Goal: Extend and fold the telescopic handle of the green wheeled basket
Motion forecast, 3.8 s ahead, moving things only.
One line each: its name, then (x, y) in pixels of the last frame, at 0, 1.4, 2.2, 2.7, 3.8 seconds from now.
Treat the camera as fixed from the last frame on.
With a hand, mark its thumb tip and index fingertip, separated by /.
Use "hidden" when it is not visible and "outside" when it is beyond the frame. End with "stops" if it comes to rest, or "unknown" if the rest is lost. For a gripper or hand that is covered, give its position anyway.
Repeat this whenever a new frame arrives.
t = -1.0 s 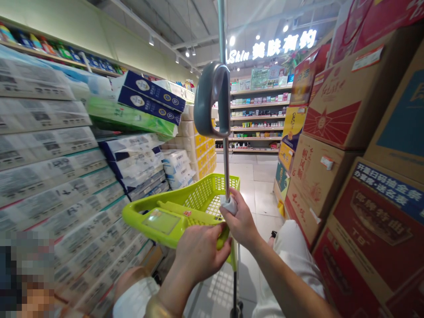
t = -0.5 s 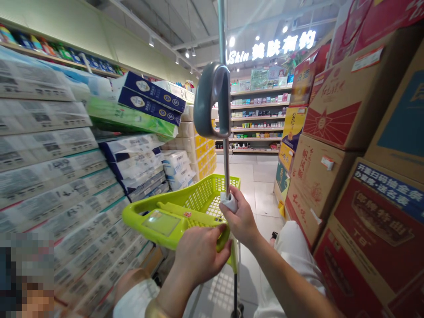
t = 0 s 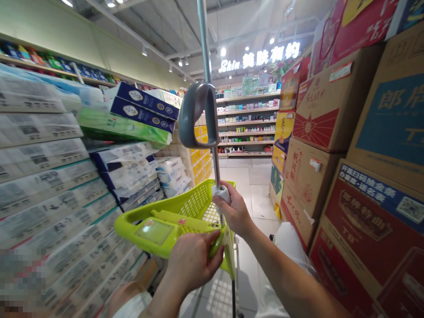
green wheeled shopping basket with metal pole: (192, 219) (192, 218) (190, 219) (189, 220) (185, 227)
crumpled white wipe: (221, 193) (212, 140) (209, 161) (206, 157) (201, 100)
left hand: (222, 247)/(220, 236) (216, 248)/(215, 237) (217, 203)/(217, 194) (213, 184)/(214, 183) (206, 171)/(205, 159)
right hand: (213, 197)/(214, 186) (216, 121)/(204, 124) (215, 142)/(206, 143) (211, 136)/(201, 138) (197, 85)/(198, 83)

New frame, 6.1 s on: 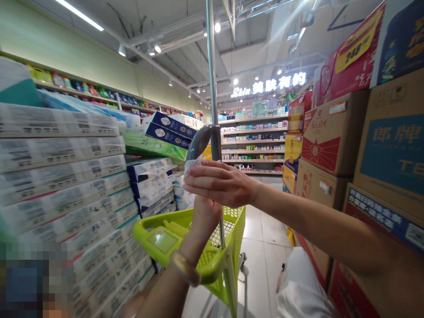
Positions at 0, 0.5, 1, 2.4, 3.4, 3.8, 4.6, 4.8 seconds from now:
green wheeled shopping basket with metal pole: (202, 237) (200, 234) (201, 232) (203, 232) (212, 231) stops
crumpled white wipe: (190, 170) (213, 168) (217, 165) (213, 245) (205, 245) (211, 247) stops
left hand: (222, 189)/(220, 179) (217, 188)/(220, 186) (218, 187)/(218, 178) (202, 239)/(204, 223) (206, 248)/(202, 233) (206, 247)/(202, 247) (203, 252)/(202, 247) (203, 253)/(201, 246)
right hand: (205, 194)/(183, 197) (219, 189)/(207, 187) (223, 181)/(211, 177) (210, 251)/(205, 235) (205, 254)/(205, 223) (211, 260)/(208, 236) (203, 262)/(203, 263) (206, 258)/(204, 254)

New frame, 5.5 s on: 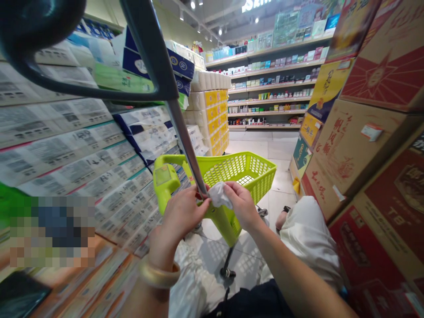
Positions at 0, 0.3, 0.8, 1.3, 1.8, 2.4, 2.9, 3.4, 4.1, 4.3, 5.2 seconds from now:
crumpled white wipe: (220, 194) (222, 191) (214, 190) (212, 198) (211, 200) (218, 197) (223, 194) (219, 196) (213, 199) stops
left hand: (208, 199)/(207, 193) (209, 197)/(209, 194) (208, 196)/(209, 191) (208, 195)/(206, 185) (208, 194)/(205, 184) (207, 195)/(205, 185) (205, 196)/(202, 192) stops
right hand: (224, 185)/(220, 189) (226, 180)/(224, 184) (216, 177)/(217, 183) (217, 206)/(207, 192) (216, 207)/(207, 196) (220, 204)/(212, 196) (223, 201)/(216, 194) (219, 203)/(213, 195) stops

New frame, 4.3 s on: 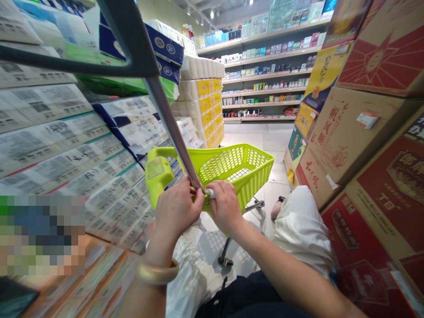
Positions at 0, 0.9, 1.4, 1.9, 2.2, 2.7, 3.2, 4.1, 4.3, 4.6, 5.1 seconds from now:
left hand: (198, 189)/(195, 182) (198, 189)/(194, 185) (198, 190)/(194, 185) (197, 190)/(193, 185) (197, 190)/(194, 186) (196, 190)/(192, 186) (195, 190)/(192, 187) stops

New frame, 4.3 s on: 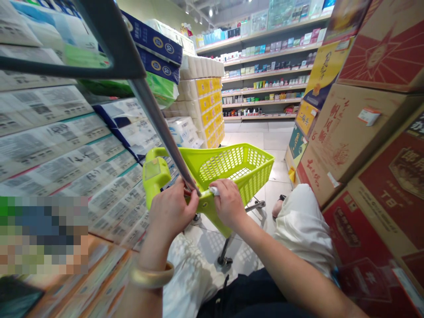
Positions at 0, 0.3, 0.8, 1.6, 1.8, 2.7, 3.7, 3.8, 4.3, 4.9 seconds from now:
crumpled white wipe: (213, 190) (209, 192) (214, 190) (205, 195) (214, 190) (210, 194) (219, 191) (222, 190) (218, 190) (212, 193)
left hand: (193, 191)/(190, 189) (193, 192)/(189, 189) (193, 192)/(190, 189) (190, 192)/(186, 191) (190, 193)/(186, 190) (208, 208)/(208, 186) (210, 210)/(211, 193) stops
right hand: (215, 196)/(207, 189) (214, 197)/(205, 190) (217, 196)/(208, 189) (209, 199)/(200, 192) (217, 195)/(209, 189) (215, 196)/(208, 190) (222, 193)/(216, 190) (223, 193)/(217, 190) (220, 193)/(214, 191) (216, 194)/(209, 192)

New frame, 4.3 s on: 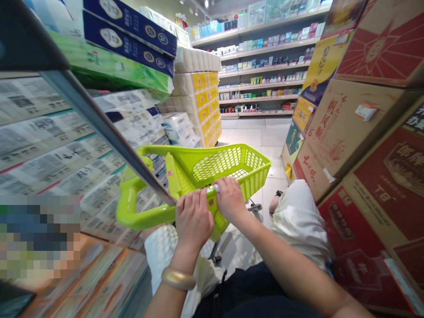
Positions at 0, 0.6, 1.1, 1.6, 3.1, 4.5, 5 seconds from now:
crumpled white wipe: (216, 187) (209, 190) (210, 190) (214, 189) (210, 189) (219, 189) (226, 188)
left hand: (205, 208)/(206, 191) (206, 207)/(207, 190) (205, 207)/(207, 190) (205, 208)/(206, 190) (205, 207)/(206, 190) (198, 207)/(202, 193) (214, 203)/(214, 185)
right hand: (217, 190)/(212, 188) (213, 191)/(207, 189) (215, 191)/(208, 189) (217, 191)/(210, 188) (214, 191)/(208, 188) (222, 191)/(215, 188) (229, 190)/(223, 187)

